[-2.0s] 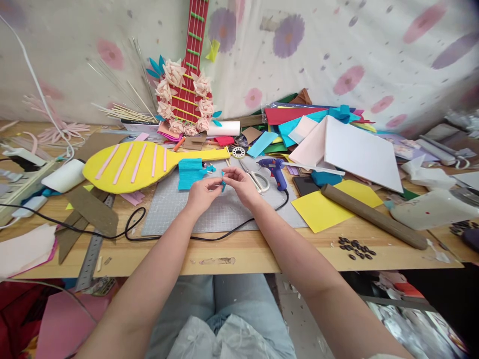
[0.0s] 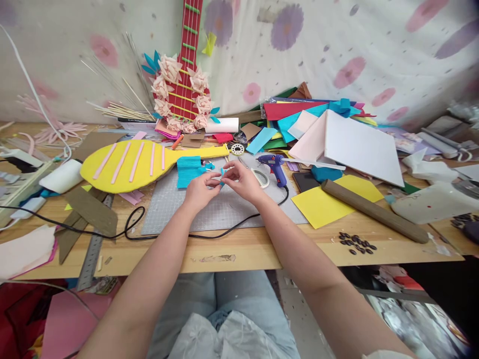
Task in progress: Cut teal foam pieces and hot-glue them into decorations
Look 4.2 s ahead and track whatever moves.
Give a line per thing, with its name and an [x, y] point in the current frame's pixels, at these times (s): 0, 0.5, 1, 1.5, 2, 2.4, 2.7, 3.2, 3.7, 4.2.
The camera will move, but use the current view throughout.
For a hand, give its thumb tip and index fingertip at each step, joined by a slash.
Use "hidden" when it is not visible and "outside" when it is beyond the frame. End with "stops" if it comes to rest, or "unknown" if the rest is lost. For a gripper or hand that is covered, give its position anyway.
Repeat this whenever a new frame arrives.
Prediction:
left hand: [220, 187]/[222, 175] [222, 186]/[221, 175] [222, 186]/[221, 179] [223, 184]/[223, 179] [219, 179]/[221, 178] [218, 176]/[216, 174] [218, 174]/[214, 171] [218, 174]/[216, 173] [218, 177]/[217, 177] [217, 182]/[223, 179]

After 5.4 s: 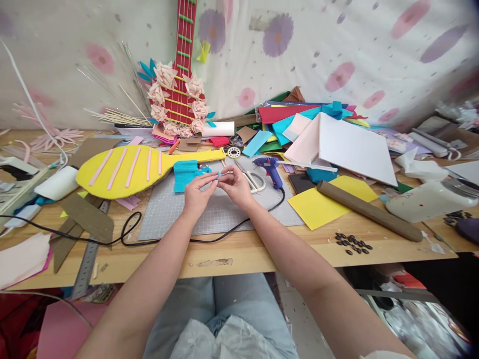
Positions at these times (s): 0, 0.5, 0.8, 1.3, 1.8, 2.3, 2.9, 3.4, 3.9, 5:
small teal strip wound on a thin stick: [219, 177] [214, 180] [212, 180] [211, 179] [213, 182] [213, 181] [214, 183] [211, 181] stops
left hand: [217, 181]/[220, 176] [213, 178]/[215, 177] [209, 175]/[209, 173] [209, 174]/[206, 173] [209, 174]/[210, 174] [213, 176]/[214, 176] [211, 178]/[212, 178] [209, 174]/[209, 177] [206, 171]/[207, 177] [207, 174]/[202, 174]
right hand: [215, 183]/[224, 174] [211, 186]/[220, 172] [211, 187]/[218, 172] [210, 186]/[218, 173] [214, 180]/[218, 177] [219, 180]/[216, 173] [216, 187]/[219, 176] [217, 185]/[220, 177] [215, 185]/[213, 178] [215, 185]/[209, 182]

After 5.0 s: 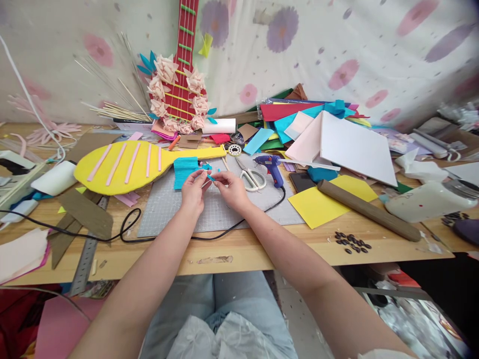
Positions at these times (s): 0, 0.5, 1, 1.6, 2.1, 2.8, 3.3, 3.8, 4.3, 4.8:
blue hot glue gun: [272, 167] [272, 167] [272, 167] [272, 167] [272, 167] [272, 167] [272, 167] [270, 163] [239, 178] [236, 180]
left hand: [208, 171]/[203, 171] [213, 173]/[207, 171] [215, 175]/[208, 173] [213, 175]/[206, 172] [215, 180]/[210, 173] [219, 185]/[209, 173] [215, 179]/[204, 173] [210, 178]/[199, 175] stops
right hand: [215, 183]/[210, 179] [219, 180]/[224, 172] [213, 180]/[226, 174] [241, 177]/[245, 175] [261, 182]/[274, 186] [216, 176]/[213, 178] [263, 178]/[273, 185] [265, 174]/[272, 174] [236, 186]/[240, 187] [234, 189]/[238, 188]

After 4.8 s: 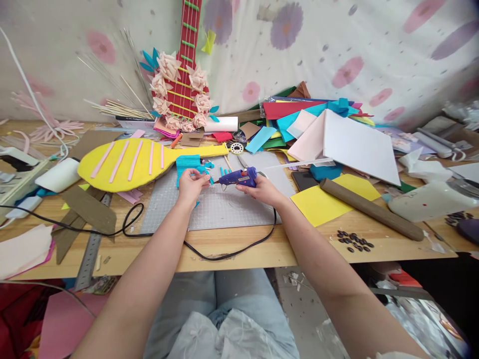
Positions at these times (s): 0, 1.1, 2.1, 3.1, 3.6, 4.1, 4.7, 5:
blue hot glue gun: [239, 177] [243, 175] [246, 175] [272, 162] stops
right hand: [236, 187]/[240, 186] [238, 183]/[243, 185] [241, 184]/[243, 184] [267, 171]/[283, 167] [207, 184]/[211, 181] [212, 177]/[212, 178] [218, 171]/[223, 174] [213, 174]/[222, 176]

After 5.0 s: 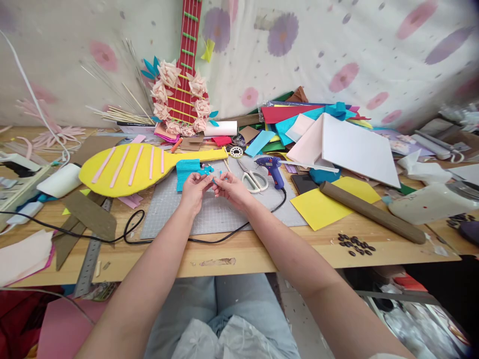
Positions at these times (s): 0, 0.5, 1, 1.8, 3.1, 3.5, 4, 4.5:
right hand: [213, 178]/[221, 180] [219, 178]/[220, 176] [225, 174]/[220, 170] [213, 180]/[214, 184] [213, 186]/[220, 183] stops

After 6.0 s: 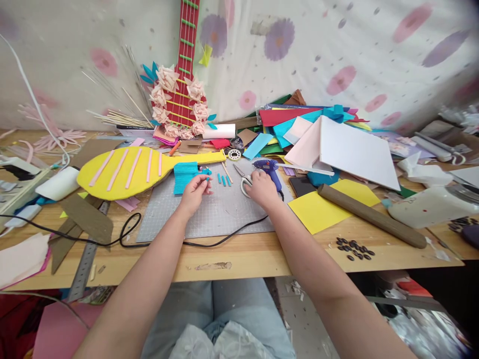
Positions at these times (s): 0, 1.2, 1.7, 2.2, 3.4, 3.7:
small teal strip wound on a thin stick: [207, 179] [199, 184] [208, 181] [217, 186] [208, 178] hidden
left hand: [210, 180]/[212, 179] [202, 176]/[201, 181] [215, 184]/[214, 184] [221, 188]/[218, 186] [214, 174]/[207, 170] [219, 180]/[215, 178]
right hand: [247, 184]/[252, 178] [244, 182]/[244, 183] [254, 174]/[258, 186] [260, 170]/[272, 167] [263, 173]/[267, 172] [262, 173]/[267, 172]

